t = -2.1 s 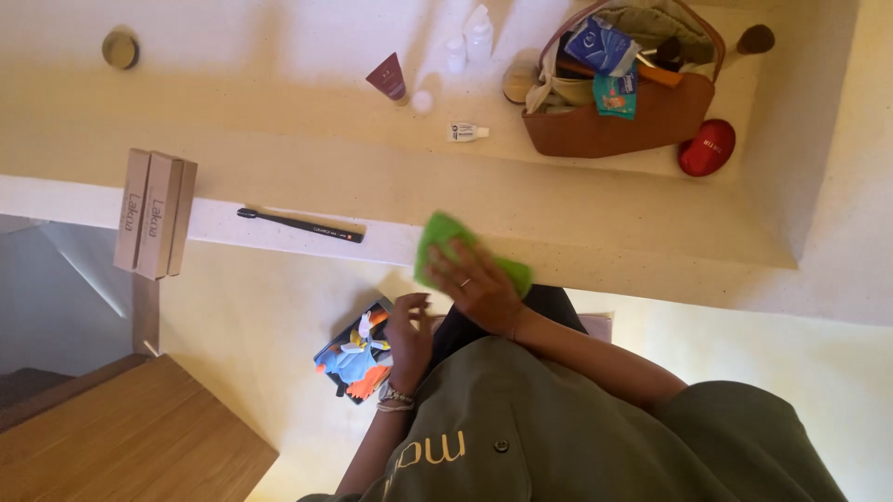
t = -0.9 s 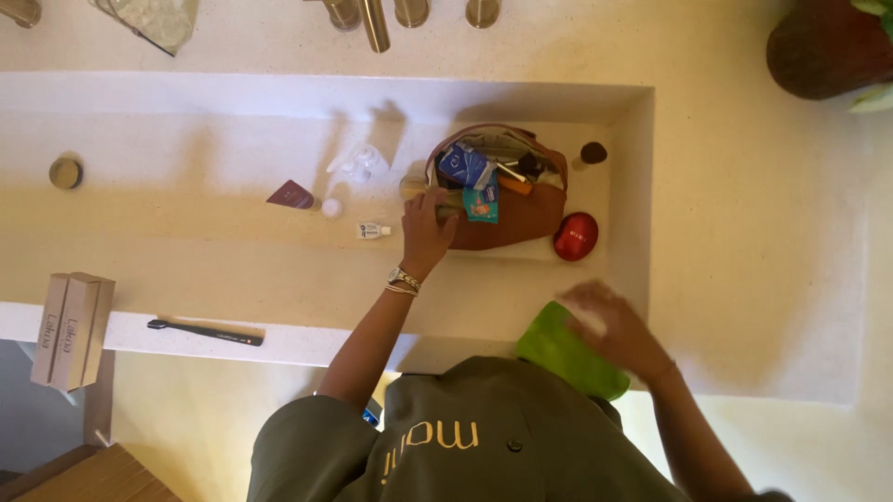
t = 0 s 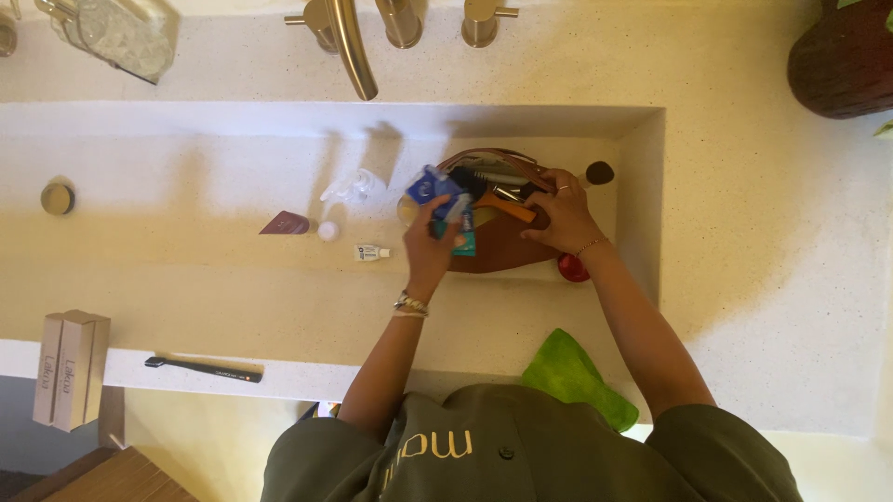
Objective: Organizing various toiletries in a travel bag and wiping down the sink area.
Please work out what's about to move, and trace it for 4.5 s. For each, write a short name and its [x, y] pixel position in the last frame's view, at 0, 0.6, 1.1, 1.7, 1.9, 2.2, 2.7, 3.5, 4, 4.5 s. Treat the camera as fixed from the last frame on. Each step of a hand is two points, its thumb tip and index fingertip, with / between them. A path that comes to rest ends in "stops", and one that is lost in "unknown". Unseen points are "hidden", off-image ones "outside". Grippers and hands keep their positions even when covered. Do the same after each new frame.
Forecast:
blue and teal packets: [442, 206] [397, 268] [415, 273] [440, 270] stops
wooden paddle hairbrush: [491, 198] [482, 192] [517, 190] [726, 243] [725, 253] [712, 260] [733, 282] stops
brown leather toiletry bag: [500, 216] [500, 216] [500, 216] [500, 216] [500, 216] [500, 216] [508, 212] [520, 215] [809, 270] [885, 343]
left hand: [457, 221]/[447, 197] [406, 278]/[400, 255] [422, 288]/[413, 257] [448, 252]/[440, 208] [462, 239]/[451, 205] [450, 220]/[445, 200] [447, 218]/[449, 202] [439, 191]/[447, 177] [750, 291]/[847, 203] [866, 271]/outside
right hand: [523, 239]/[528, 210] [521, 209]/[528, 193] [562, 213]/[564, 198] [737, 308]/[757, 301] [723, 316]/[745, 313] [696, 322]/[723, 318] [586, 248]/[601, 215] [595, 232]/[598, 223] [883, 359]/outside outside

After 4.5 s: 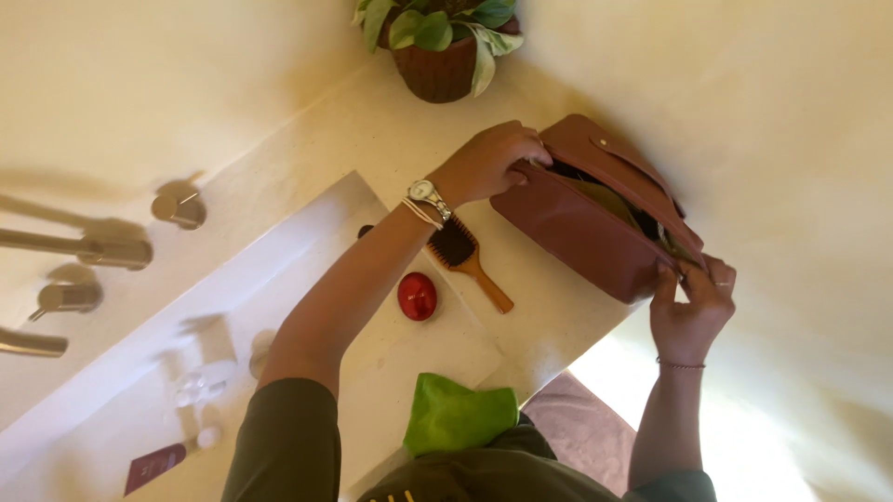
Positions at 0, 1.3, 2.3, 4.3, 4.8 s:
brown leather toiletry bag: [600, 209] [591, 204] [522, 219] stops
left hand: [525, 185]/[546, 163] [517, 199]/[522, 155] [407, 301]/[392, 278] [496, 199]/[469, 159] [223, 475]/[156, 481]
right hand: [665, 267]/[670, 258] [620, 256]/[625, 246] [595, 266]/[618, 263] unknown

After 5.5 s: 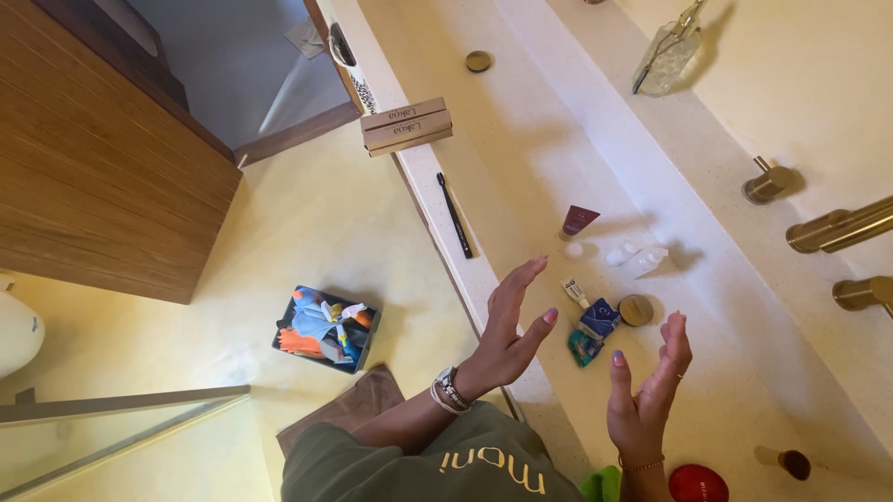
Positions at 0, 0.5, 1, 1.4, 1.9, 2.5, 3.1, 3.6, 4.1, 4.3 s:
makeup brush: [787, 462] [787, 462] [787, 462] [787, 462] [787, 462] [787, 462] [787, 462] [787, 462] [760, 428] [793, 447]
left hand: [553, 317]/[541, 262] [539, 311]/[529, 258] [553, 317]/[549, 266] [658, 392]/[684, 352] [730, 493]/[769, 467] outside outside [744, 486]/[777, 451] [668, 387]/[689, 359] [674, 428]/[713, 411]
right hand: [618, 355]/[677, 318] [603, 348]/[663, 309] [606, 356]/[667, 323] [716, 487]/[764, 486] outside outside outside outside [748, 407]/[762, 425] [780, 424]/[781, 432]

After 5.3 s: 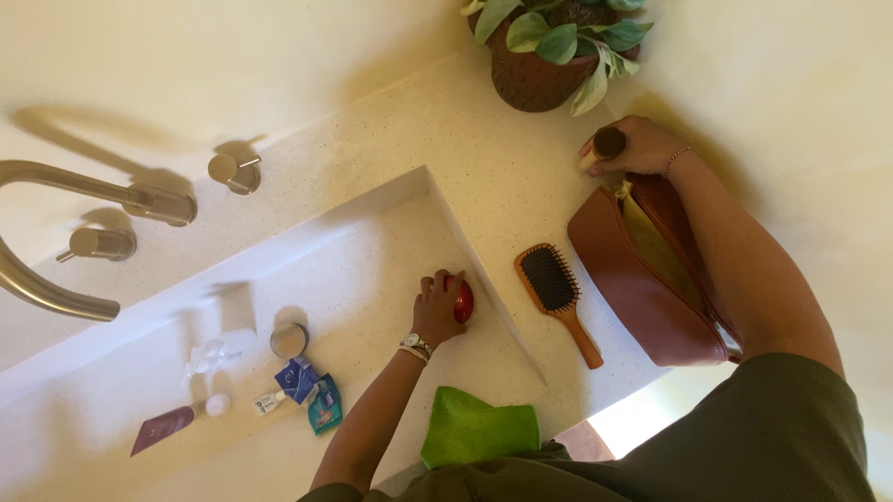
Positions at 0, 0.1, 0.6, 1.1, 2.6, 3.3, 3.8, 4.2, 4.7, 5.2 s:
red oval compact: [456, 298] [456, 295] [461, 235] [539, 192] [514, 203] [541, 191] [563, 169] stops
left hand: [462, 331]/[463, 272] [463, 329]/[459, 270] [485, 267]/[444, 198] [556, 226]/[525, 155] [541, 221]/[498, 159] [540, 234]/[544, 154] [472, 262]/[433, 201] outside outside outside
right hand: [592, 176]/[584, 158] [591, 174]/[585, 156] [602, 173]/[593, 144] [628, 185]/[626, 128] [616, 269]/[620, 217] [620, 286]/[624, 238] [506, 300]/[499, 269] [288, 455]/[281, 448] outside outside

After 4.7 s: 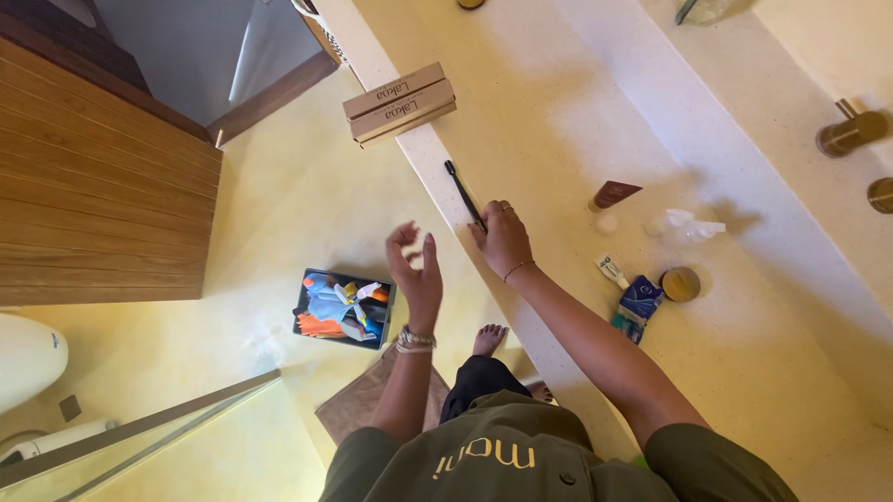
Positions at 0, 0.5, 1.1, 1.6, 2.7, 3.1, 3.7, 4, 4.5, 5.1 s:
black toothbrush: [466, 197] [520, 226] outside outside outside outside stops
stack of brown Lakoa boxes: [399, 105] [408, 95] [503, 105] [632, 239] outside outside outside outside outside outside
left hand: [431, 235]/[414, 222] [403, 141]/[388, 66] [547, 162]/[586, 99] [597, 278]/[620, 227] outside outside outside outside outside outside
right hand: [471, 226]/[486, 219] [531, 266]/[541, 266] outside outside outside outside outside outside outside outside

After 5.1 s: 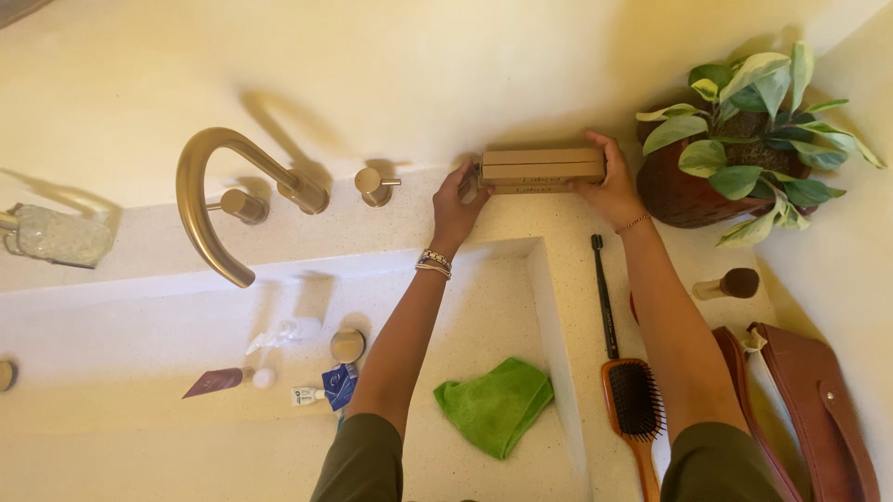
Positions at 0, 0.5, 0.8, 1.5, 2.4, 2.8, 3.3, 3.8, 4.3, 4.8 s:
stack of brown Lakoa boxes: [543, 170] [545, 163] [549, 162] [560, 160] [543, 157] stops
small clear spray bottle: [268, 339] [268, 339] [268, 339] [268, 339] [268, 339] [283, 337] [259, 342] [365, 282] [568, 210] [552, 194]
larger clear spray bottle: [297, 330] [297, 330] [297, 330] [297, 330] [297, 330] [278, 328] [277, 328] [433, 271] [643, 222] [600, 193]
left hand: [491, 188]/[471, 156] [498, 183]/[477, 153] [507, 181]/[485, 152] [517, 180]/[497, 152] [265, 353]/[243, 345] [297, 348]/[258, 330] [271, 342]/[260, 325] [382, 307]/[362, 280] [589, 244]/[568, 206] [578, 223]/[552, 191]
right hand: [566, 188]/[579, 138] [574, 176]/[605, 129] [580, 173]/[608, 130] [590, 174]/[624, 139] [359, 305]/[362, 279] [277, 341]/[274, 303] [276, 341]/[274, 315] [416, 298]/[427, 260] [623, 247]/[640, 206] [589, 219]/[596, 182]

